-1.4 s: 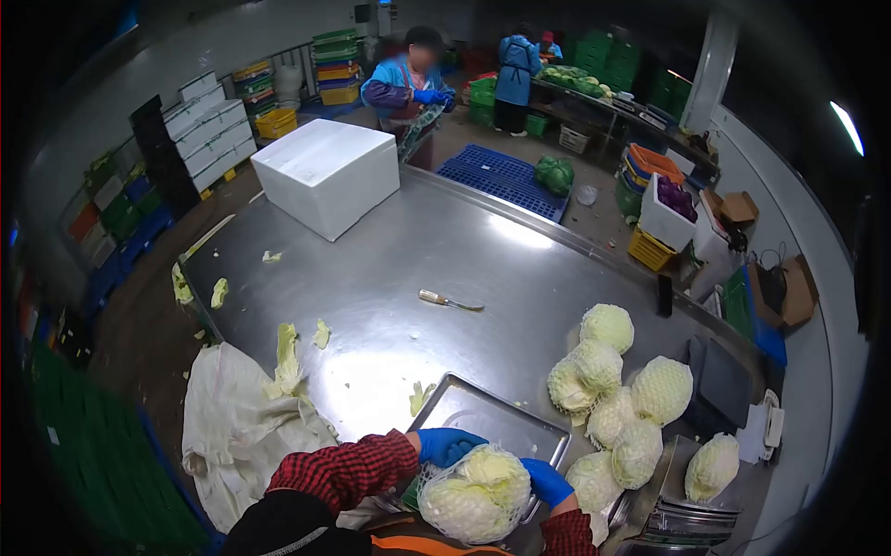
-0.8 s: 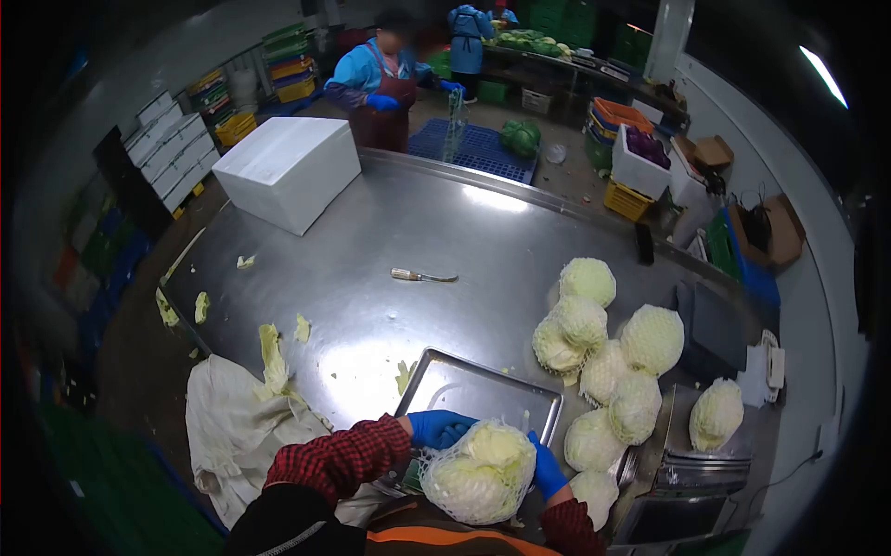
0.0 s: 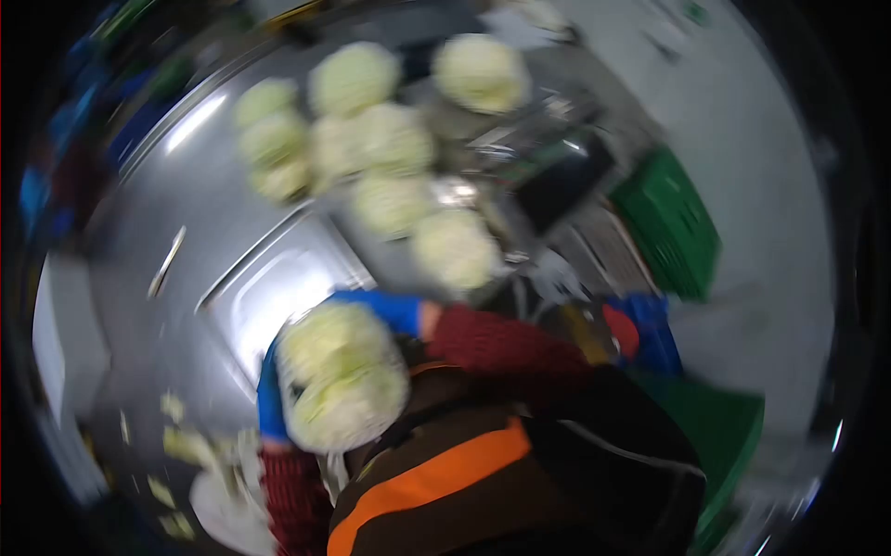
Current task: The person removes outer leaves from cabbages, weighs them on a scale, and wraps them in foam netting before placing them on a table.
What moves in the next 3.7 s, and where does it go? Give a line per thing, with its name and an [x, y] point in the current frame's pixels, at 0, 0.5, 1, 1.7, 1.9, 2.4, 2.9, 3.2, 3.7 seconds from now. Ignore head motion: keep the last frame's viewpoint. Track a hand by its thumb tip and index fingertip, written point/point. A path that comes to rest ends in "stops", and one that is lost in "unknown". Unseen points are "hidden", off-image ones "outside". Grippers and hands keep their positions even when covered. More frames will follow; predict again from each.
foam-netted cabbage bundle: [340, 375] [345, 360] [265, 75] [307, 53] [295, 62] stops
small curved knife: [166, 264] [166, 264] [166, 264] [166, 264] [166, 264] [166, 264] [166, 264] [166, 264] [167, 293]
white woven sack: [231, 507] [231, 507] [231, 507] [231, 507] [231, 507] [231, 507] [244, 499] [244, 509] [277, 508]
left hand: [275, 360]/[294, 333] [307, 400]/[301, 375] [210, 69]/[244, 67] [277, 47]/[279, 53] [226, 98]/[219, 100] [228, 457]/[227, 451] [223, 461]/[224, 449] [267, 496]/[267, 490] [365, 534]/[363, 515]
right hand: [333, 290]/[318, 313] [367, 333]/[356, 293] [296, 25]/[280, 49] [315, 29]/[321, 39] [308, 19]/[311, 9] [181, 172]/[197, 179] [275, 157]/[282, 172] [148, 318]/[153, 326] [166, 304]/[157, 298]

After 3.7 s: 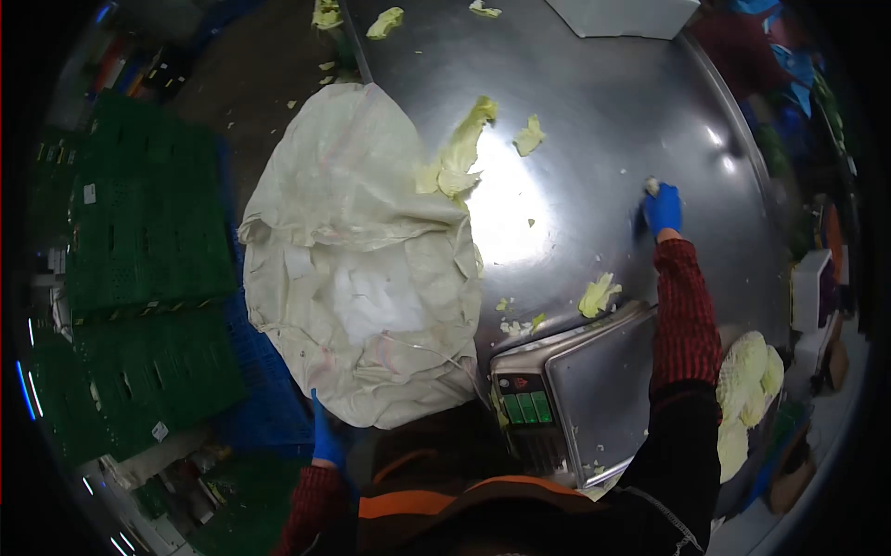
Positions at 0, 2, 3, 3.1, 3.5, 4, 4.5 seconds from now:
small curved knife: [656, 196] [481, 530] [455, 485] [458, 472] [462, 446] [464, 498] [488, 517]
white woven sack: [359, 264] [302, 281] [277, 220] [273, 215] [253, 190] [305, 193] [292, 349]
left hand: [319, 391]/[340, 380] [424, 430]/[449, 404] [345, 305]/[343, 280] [343, 298]/[340, 276] [325, 209]/[317, 194] [335, 138]/[330, 113] [473, 484]/[489, 473]
right hand: [648, 193]/[656, 179] [483, 541]/[488, 534] [432, 514]/[466, 496] [432, 495]/[461, 480] [440, 471]/[443, 461] [445, 517]/[446, 502] [463, 522]/[484, 524]

